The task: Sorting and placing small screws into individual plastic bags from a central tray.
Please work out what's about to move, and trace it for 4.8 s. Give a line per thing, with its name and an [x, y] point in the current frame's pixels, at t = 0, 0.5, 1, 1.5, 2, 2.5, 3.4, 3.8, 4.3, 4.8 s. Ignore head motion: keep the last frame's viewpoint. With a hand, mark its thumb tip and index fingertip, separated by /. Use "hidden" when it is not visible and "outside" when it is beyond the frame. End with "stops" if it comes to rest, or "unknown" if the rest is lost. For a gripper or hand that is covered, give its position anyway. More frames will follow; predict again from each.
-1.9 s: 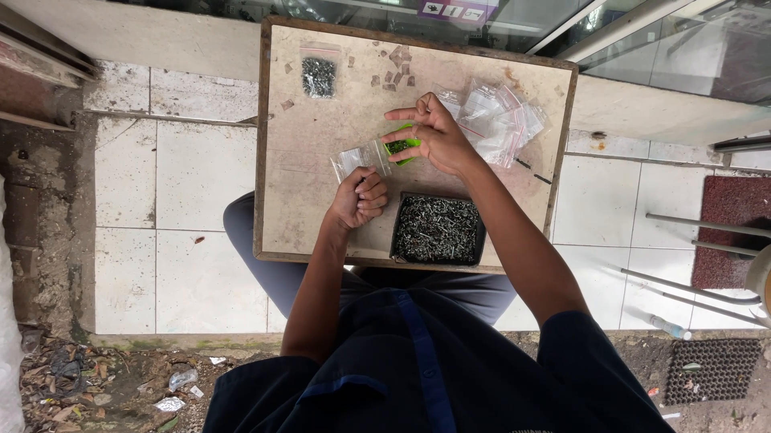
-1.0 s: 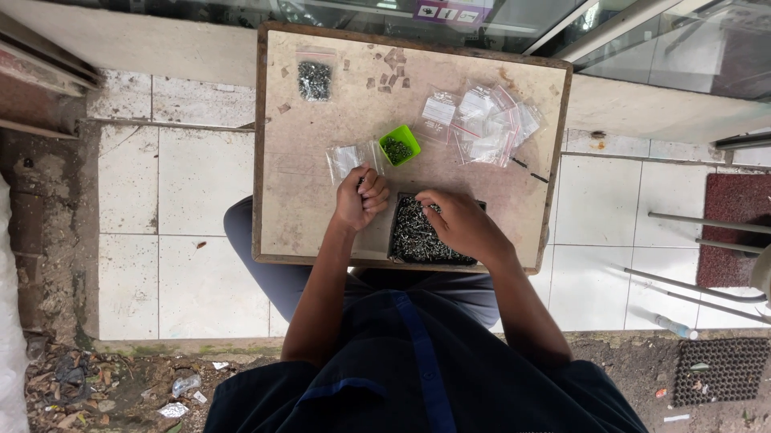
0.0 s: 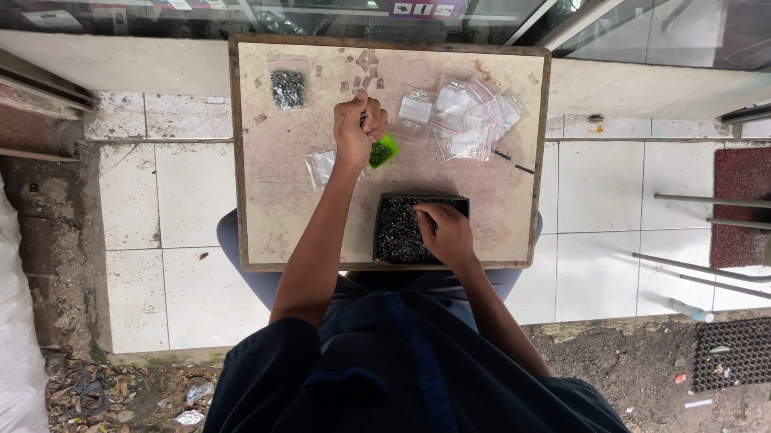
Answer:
handful of small dark screws: [364, 117] [362, 115] [358, 117] [357, 120] [377, 132] [383, 158] hidden hidden hidden hidden
left hand: [364, 91]/[365, 130] [361, 89]/[364, 129] [356, 89]/[361, 127] [357, 92]/[361, 128] [379, 103]/[381, 144] [338, 113]/[346, 150] [303, 158]/[307, 186] [303, 162]/[308, 188] [307, 163]/[312, 190] [320, 157]/[323, 184]
right hand: [420, 210]/[413, 206] [420, 210]/[413, 206] [420, 209]/[414, 206] [422, 209]/[413, 206] [398, 136]/[385, 141] [384, 136]/[380, 146] [400, 136]/[391, 130] [399, 135]/[389, 128] [396, 131]/[387, 126] [372, 143]/[375, 129]

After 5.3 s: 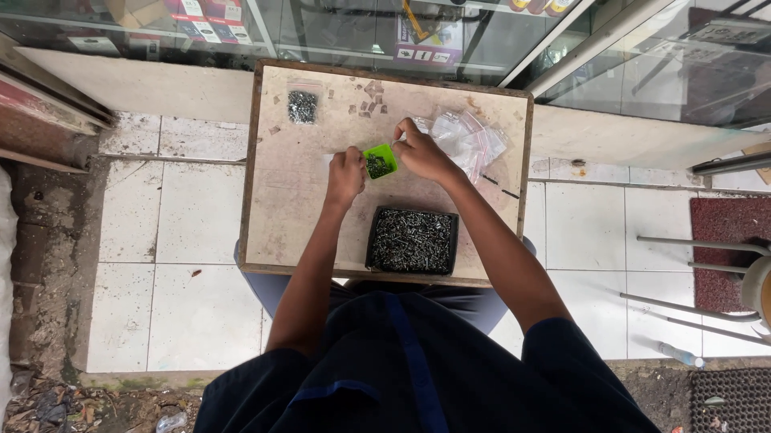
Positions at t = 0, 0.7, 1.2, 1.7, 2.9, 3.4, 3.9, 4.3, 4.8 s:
left hand: [358, 150]/[361, 168] [381, 140]/[368, 158] [383, 140]/[369, 155] [375, 139]/[365, 155] [376, 139]/[368, 161] [366, 127]/[362, 149] [415, 156]/[401, 163] [420, 151]/[406, 156] [339, 137]/[333, 158]
right hand: [398, 146]/[395, 138] [416, 170]/[407, 160] [415, 180]/[417, 178] [388, 165]/[393, 158] [386, 153]/[376, 119] [399, 159]/[388, 130] [406, 144]/[391, 147] [402, 151]/[398, 154] [401, 152]/[397, 152]

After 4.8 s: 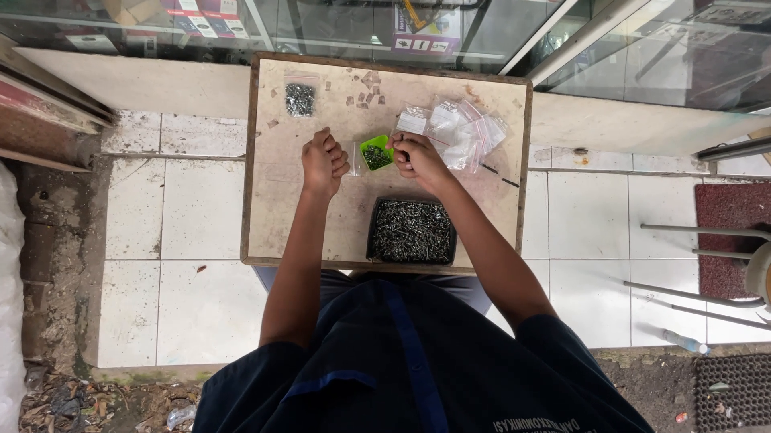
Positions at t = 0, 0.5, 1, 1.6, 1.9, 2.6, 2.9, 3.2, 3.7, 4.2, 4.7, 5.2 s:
left hand: [330, 129]/[325, 150] [325, 134]/[327, 156] [405, 107]/[386, 109] [403, 139]/[391, 144] [404, 218]/[389, 208] [328, 164]/[319, 187] [332, 169]/[322, 190] stops
right hand: [393, 143]/[389, 143] [383, 140]/[377, 147] [432, 176]/[426, 183] [447, 187]/[443, 195] [427, 164]/[430, 176] [392, 140]/[397, 158] [389, 148]/[388, 155] [382, 138]/[380, 150] [368, 134]/[382, 156] [378, 140]/[377, 152] [378, 135]/[370, 139] [375, 149]/[364, 143]

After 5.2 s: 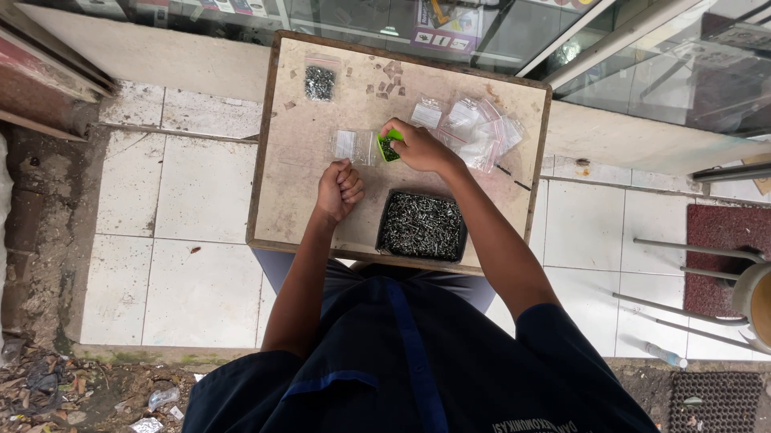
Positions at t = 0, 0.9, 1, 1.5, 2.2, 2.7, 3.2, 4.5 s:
right hand: [395, 142]/[383, 135] [398, 126]/[399, 122] [396, 134]/[398, 131] [405, 141]/[399, 128] [406, 129]/[402, 119] [408, 133]/[406, 116] [401, 129]/[395, 112] [406, 129]/[406, 108]

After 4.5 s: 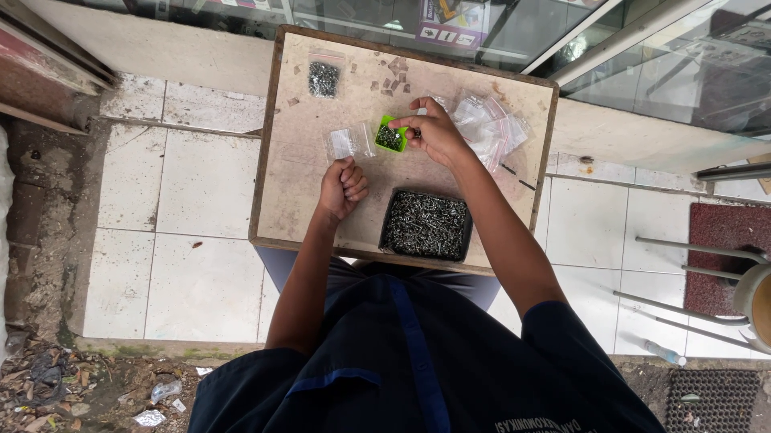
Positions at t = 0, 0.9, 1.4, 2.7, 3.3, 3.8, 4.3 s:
left hand: [351, 158]/[341, 179] [350, 158]/[341, 179] [351, 159]/[341, 179] [399, 121]/[406, 128] [392, 116]/[410, 122] [394, 121]/[414, 118] [391, 118]/[409, 113]
right hand: [411, 127]/[411, 106] [407, 116]/[407, 106] [407, 118]/[406, 102] [456, 188]/[448, 169] [451, 188]/[445, 172] [452, 189]/[446, 173] [447, 189]/[440, 177]

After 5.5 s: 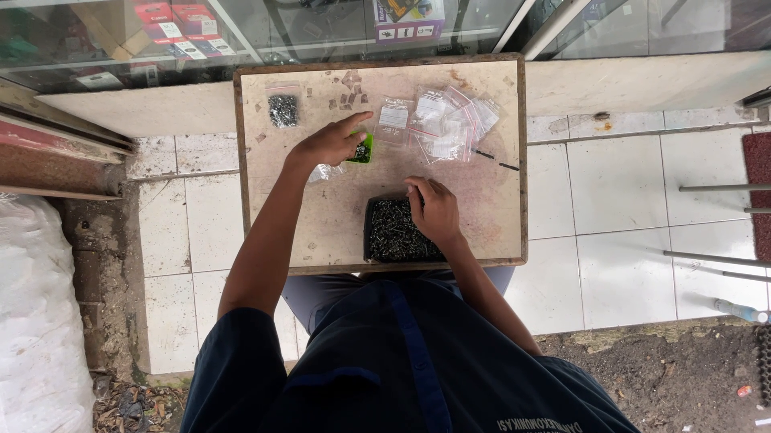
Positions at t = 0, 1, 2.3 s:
left hand: [361, 133]/[368, 113] [349, 138]/[364, 120] [385, 156]/[388, 163]
right hand: [413, 185]/[405, 181] [411, 186]/[404, 180] [371, 150]/[366, 158]

